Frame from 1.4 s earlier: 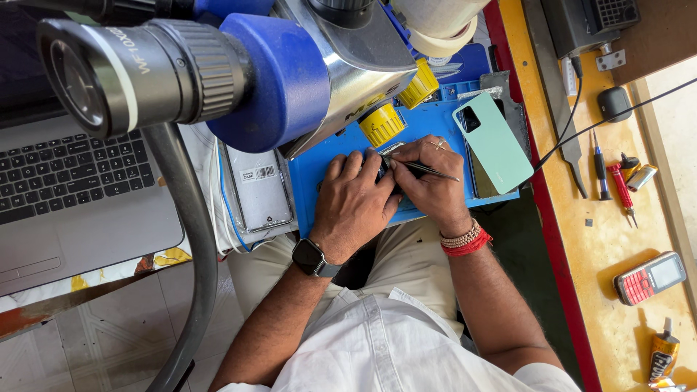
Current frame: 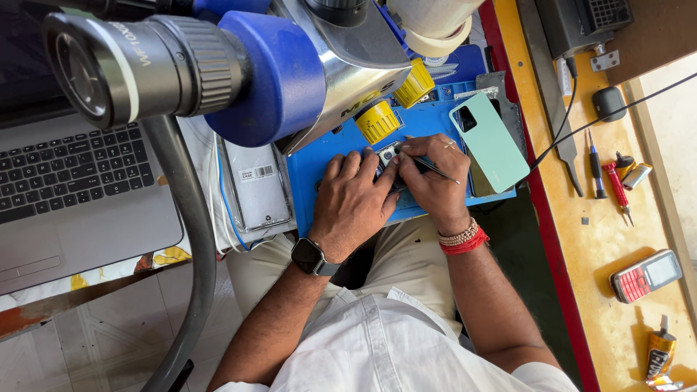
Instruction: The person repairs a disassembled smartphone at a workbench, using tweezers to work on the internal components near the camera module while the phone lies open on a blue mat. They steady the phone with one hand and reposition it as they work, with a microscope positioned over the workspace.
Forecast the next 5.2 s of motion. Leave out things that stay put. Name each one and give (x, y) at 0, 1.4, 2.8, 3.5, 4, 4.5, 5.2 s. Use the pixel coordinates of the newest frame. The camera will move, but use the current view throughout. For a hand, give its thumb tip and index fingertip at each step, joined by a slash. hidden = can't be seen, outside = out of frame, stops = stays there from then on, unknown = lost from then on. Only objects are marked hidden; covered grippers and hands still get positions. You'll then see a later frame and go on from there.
opened smartphone without back cover: (372, 174) (375, 174) (447, 253) (481, 239) (504, 248) (492, 242) (378, 197)
metal tweezers: (429, 167) (437, 171) (532, 316) (565, 258) (576, 262) (572, 257) (450, 196)
left hand: (395, 194)/(391, 162) (395, 192)/(395, 155) (455, 271)/(410, 275) (377, 256)/(380, 240) (432, 280)/(437, 212) (418, 234)/(411, 149) (357, 220)/(339, 191)
right hand: (402, 155)/(406, 150) (415, 158)/(421, 156) (459, 307)/(464, 245) (506, 236)/(504, 228) (532, 249)/(529, 244) (517, 241)/(517, 242) (410, 193)/(409, 192)

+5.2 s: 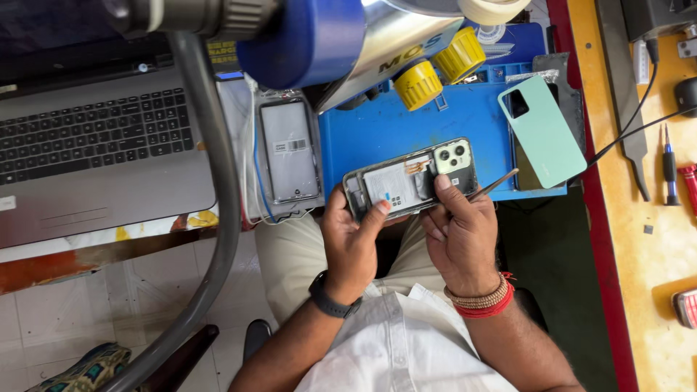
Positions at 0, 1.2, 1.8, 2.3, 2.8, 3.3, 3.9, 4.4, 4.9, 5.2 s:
opened smartphone without back cover: (411, 182) (394, 170) (403, 166) (396, 170) stops
metal tweezers: (490, 187) (518, 207) (482, 196) (483, 174) (486, 189) (482, 188) (480, 191) (482, 192) (483, 193) (479, 189)
left hand: (387, 202)/(371, 172) (383, 208)/(347, 139) (407, 209)/(403, 151) (425, 201)/(432, 155) stops
right hand: (446, 181)/(445, 180) (489, 188)/(493, 178) (457, 172)/(466, 169) (456, 161)/(463, 155) (455, 173)/(463, 167) stops

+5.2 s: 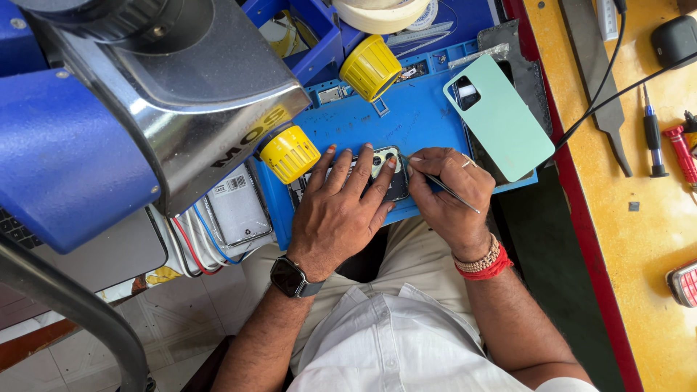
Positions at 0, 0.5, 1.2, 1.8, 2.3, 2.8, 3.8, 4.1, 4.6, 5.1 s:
metal tweezers: (444, 187) (455, 142) (432, 129) (447, 127) (445, 130) (443, 131) (451, 129) (445, 132) stops
right hand: (415, 168)/(420, 165) (414, 144)/(415, 143) (395, 139)/(398, 141) (405, 135)/(406, 136) (408, 136)/(411, 136) (407, 135)/(411, 136) (413, 131)/(418, 134) (408, 138)/(411, 138) stops

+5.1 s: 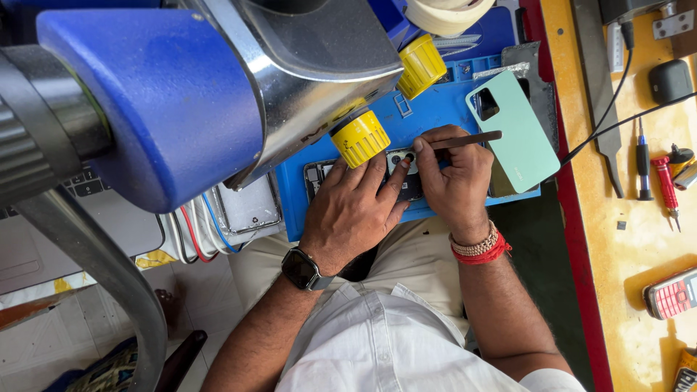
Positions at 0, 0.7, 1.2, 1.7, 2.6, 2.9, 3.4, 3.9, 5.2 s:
metal tweezers: (457, 140) (480, 152) (470, 155) (469, 157) (470, 159) (468, 161) (466, 156) stops
right hand: (420, 141)/(423, 141) (437, 147)/(440, 149) (432, 148)/(433, 149) (432, 148)/(436, 149) (433, 147)/(434, 150) (431, 149)/(433, 151) (430, 145)/(432, 148) stops

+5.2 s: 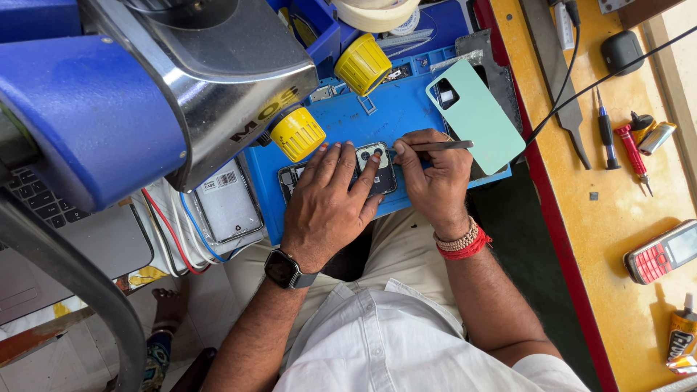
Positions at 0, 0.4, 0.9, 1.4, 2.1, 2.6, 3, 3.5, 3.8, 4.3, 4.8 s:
metal tweezers: (433, 146) (432, 143) (432, 144) (433, 147) (433, 149) (434, 150) (434, 151) (434, 153) (447, 150) (448, 159) (452, 161)
right hand: (398, 142)/(402, 143) (398, 140)/(400, 140) (397, 141)/(400, 142) (398, 143)/(402, 145) (398, 148)/(402, 151) (399, 148)/(403, 151) (400, 148)/(404, 150) (398, 154)/(403, 156) (407, 145)/(410, 147) (409, 155)/(413, 151) (413, 154)/(416, 153)

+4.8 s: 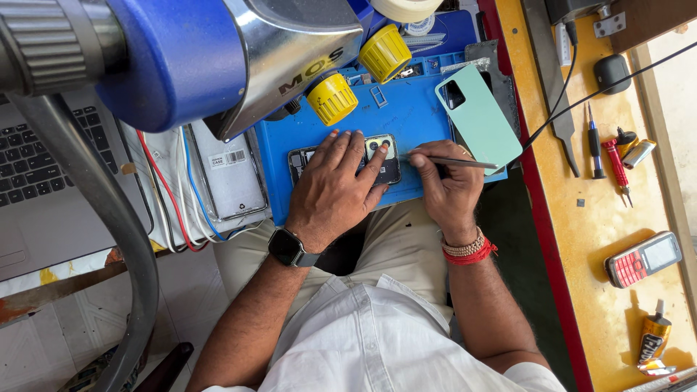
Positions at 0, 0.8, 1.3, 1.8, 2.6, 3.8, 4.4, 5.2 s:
opened smartphone without back cover: (343, 166) (349, 162) (349, 162) (346, 166) (346, 170) (344, 166) (350, 170) (361, 175)
metal tweezers: (452, 161) (395, 160) (442, 142) (400, 174) (484, 186) (408, 178) (446, 168) (438, 126)
left hand: (385, 189)/(382, 147) (391, 184)/(385, 144) (391, 186)/(388, 144) (386, 190)/(383, 148) (381, 198)/(372, 141) (370, 196)/(372, 161) (377, 200)/(379, 161) (382, 201)/(380, 163)
right hand: (415, 152)/(418, 152) (408, 157)/(410, 151) (438, 143)/(445, 145) (414, 159)/(399, 134) (420, 167)/(426, 157) (394, 177)/(389, 168) (415, 148)/(410, 129) (399, 136)/(403, 136)

